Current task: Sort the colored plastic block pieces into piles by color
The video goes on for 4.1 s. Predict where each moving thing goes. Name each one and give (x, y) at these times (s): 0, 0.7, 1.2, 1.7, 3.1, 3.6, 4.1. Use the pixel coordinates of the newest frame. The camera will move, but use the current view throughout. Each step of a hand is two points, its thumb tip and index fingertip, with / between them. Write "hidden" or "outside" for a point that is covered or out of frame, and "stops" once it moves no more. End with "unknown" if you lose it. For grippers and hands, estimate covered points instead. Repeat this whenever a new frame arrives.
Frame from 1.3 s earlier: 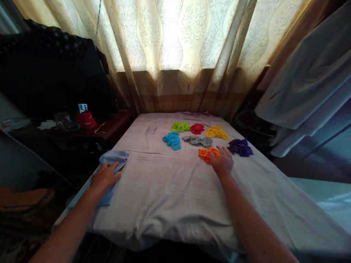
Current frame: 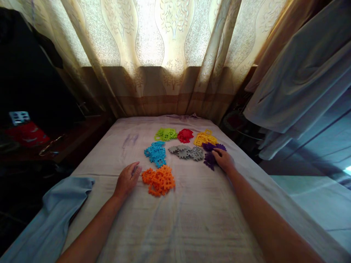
bunch of purple blocks: (213, 154) (187, 168) (187, 168) (187, 168) (187, 168) (187, 168) (177, 173)
bunch of yellow blocks: (206, 138) (202, 138) (183, 151) (181, 154) (191, 155) (180, 158) (173, 155)
bunch of red blocks: (185, 135) (185, 135) (185, 135) (178, 139) (155, 140) (155, 140) (154, 146)
bunch of gray blocks: (186, 152) (186, 152) (170, 160) (170, 169) stops
left hand: (139, 167)/(140, 163) (130, 154)/(133, 156) (130, 154)/(134, 156) (129, 154)/(133, 156) (128, 155)/(132, 156) (130, 156)/(132, 155) (132, 156)/(134, 155)
right hand: (213, 151)/(212, 149) (205, 133)/(208, 133) (179, 135)/(178, 138) (169, 134)/(173, 138) (190, 137)/(193, 138) (175, 142)/(175, 139) (172, 147)/(174, 144)

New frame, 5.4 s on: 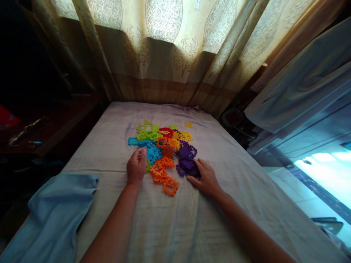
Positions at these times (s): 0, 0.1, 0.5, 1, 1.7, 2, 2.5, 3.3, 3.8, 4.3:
bunch of orange blocks: (165, 167) (165, 167) (165, 167) (165, 167) (165, 167) (165, 167) (165, 167) (165, 157) (167, 148) (163, 146)
bunch of purple blocks: (188, 160) (185, 156) (186, 162) (186, 162) (186, 162) (186, 162) (186, 162) (186, 162) (186, 162) (180, 159)
bunch of yellow blocks: (183, 137) (183, 137) (173, 140) (180, 133) (180, 133) (179, 142) (182, 149) (146, 126) stops
bunch of red blocks: (166, 133) (166, 133) (166, 133) (166, 133) (166, 133) (168, 133) (169, 145) (164, 135) (162, 131) (161, 131)
bunch of lime green blocks: (148, 132) (148, 132) (148, 132) (149, 137) (156, 149) (157, 147) (152, 149) (150, 140) (123, 138) (123, 138)
bunch of blue blocks: (150, 151) (151, 151) (149, 152) (149, 152) (154, 169) (154, 170) (154, 173) (153, 172) (156, 169) (164, 174)
left hand: (145, 151)/(146, 150) (144, 151)/(146, 151) (141, 151)/(145, 153) (132, 151)/(130, 147) (143, 153)/(141, 147) (143, 152)/(141, 147) (148, 153)/(144, 147) (149, 154)/(153, 157) (154, 156)/(155, 158) (160, 158)/(159, 151)
right hand: (188, 176)/(192, 159) (183, 168)/(186, 154) (167, 130)/(167, 124) (138, 136)/(139, 131) (184, 123)/(188, 122) (168, 128)/(170, 127) (160, 147)/(157, 137) (159, 163)/(155, 143) (165, 139)/(166, 129) (175, 139)/(176, 135)

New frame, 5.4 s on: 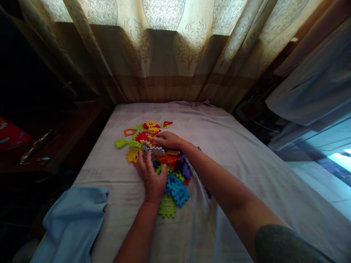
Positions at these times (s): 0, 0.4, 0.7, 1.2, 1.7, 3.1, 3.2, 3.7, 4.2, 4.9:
bunch of orange blocks: (168, 158) (169, 156) (156, 147) (152, 144) stops
bunch of purple blocks: (183, 167) (191, 165) (171, 158) (171, 149) stops
bunch of gray blocks: (153, 150) (153, 148) (162, 144) (185, 152) stops
bunch of blue blocks: (176, 188) (176, 188) (176, 191) (190, 217) (190, 217) (173, 210) (174, 209) (163, 191) (163, 181) (163, 181)
blue window block: hidden hidden hidden hidden hidden hidden hidden hidden (150, 199) (191, 212)
left hand: (163, 164)/(150, 152) (158, 166)/(154, 152) (167, 176)/(157, 159) (152, 170)/(143, 155) (154, 162)/(143, 151) (161, 198)/(152, 182) (163, 201)/(154, 182) (160, 196)/(148, 179) (156, 201)/(144, 189) (197, 225)/(190, 195)
right hand: (153, 140)/(153, 139) (204, 180)/(201, 161) (168, 165)/(165, 150) (198, 185)/(195, 167) (188, 183)/(180, 172) (201, 198)/(194, 187) (202, 198)/(195, 187) (202, 199)/(194, 189) (203, 200)/(196, 192) (198, 211)/(190, 197)

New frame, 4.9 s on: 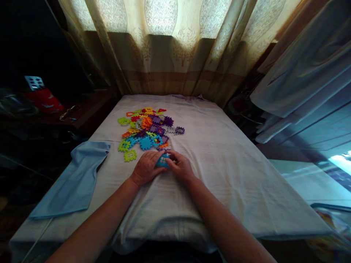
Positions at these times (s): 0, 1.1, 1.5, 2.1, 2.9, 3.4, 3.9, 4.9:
blue window block: (163, 161) (195, 143) (195, 142) (193, 142) (193, 142) (193, 142) (193, 142) hidden
solid blue square block: (146, 143) (146, 143) (147, 143) (159, 149) (200, 140) (198, 143) (198, 144) hidden
blue open frame block: hidden hidden hidden hidden (157, 141) (157, 141) (157, 143) (188, 137)
left hand: (165, 169)/(164, 151) (143, 150)/(142, 143) (148, 148)/(143, 139) (159, 155)/(156, 142) (154, 150)/(154, 139) (156, 146)/(151, 135) (155, 144)/(155, 141) (153, 143)/(150, 138)
right hand: (166, 159)/(164, 153) (197, 139)/(197, 139) (198, 140)/(197, 138) (190, 140)/(186, 139) (203, 136)/(202, 136) (203, 140)/(202, 139) (204, 138)/(203, 137) (193, 139)/(191, 141)

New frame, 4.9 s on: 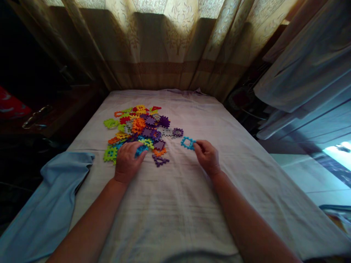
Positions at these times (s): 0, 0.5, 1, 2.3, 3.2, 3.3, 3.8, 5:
blue block with round opening: hidden (139, 149) (140, 149) (167, 155) (197, 143) stops
blue lattice block: hidden hidden hidden hidden (138, 152) (138, 152) (141, 150) (210, 141)
left hand: (146, 151)/(143, 145) (142, 154)/(133, 144) (142, 154)/(137, 145) (160, 163)/(160, 149) (142, 159)/(137, 146) (141, 158)/(137, 146) (143, 157)/(138, 146) (139, 154)/(138, 148)
right hand: (194, 144)/(192, 145) (200, 142)/(199, 145) (200, 143)/(199, 142) (172, 156)/(170, 149) (203, 138)/(201, 139) (203, 139)/(201, 139) (202, 141)/(198, 140) (211, 141)/(209, 138)

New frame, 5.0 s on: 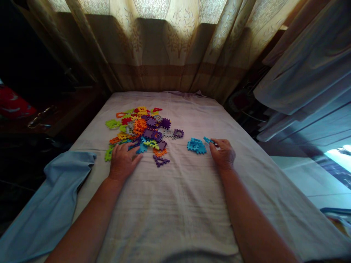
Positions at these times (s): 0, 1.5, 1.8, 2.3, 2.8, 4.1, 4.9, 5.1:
blue lattice block: (210, 142) (199, 143) (199, 143) hidden hidden hidden hidden hidden
solid blue block: (141, 148) (160, 160) (166, 158) (195, 149) stops
blue cutout block: hidden hidden hidden hidden (121, 148) (125, 148) (161, 159) (161, 160)
left hand: (140, 154)/(139, 148) (154, 155)/(154, 158) (157, 157)/(158, 158) (127, 147)/(126, 149) (123, 151)/(117, 144) (124, 154)/(120, 142) (163, 165)/(161, 148) (164, 166)/(164, 149)
right hand: (211, 142)/(209, 139) (168, 162)/(166, 158) (176, 156)/(174, 159) (201, 146)/(201, 151) (203, 144)/(203, 148) (193, 147)/(192, 151) (167, 161)/(165, 157) (166, 162)/(163, 158)

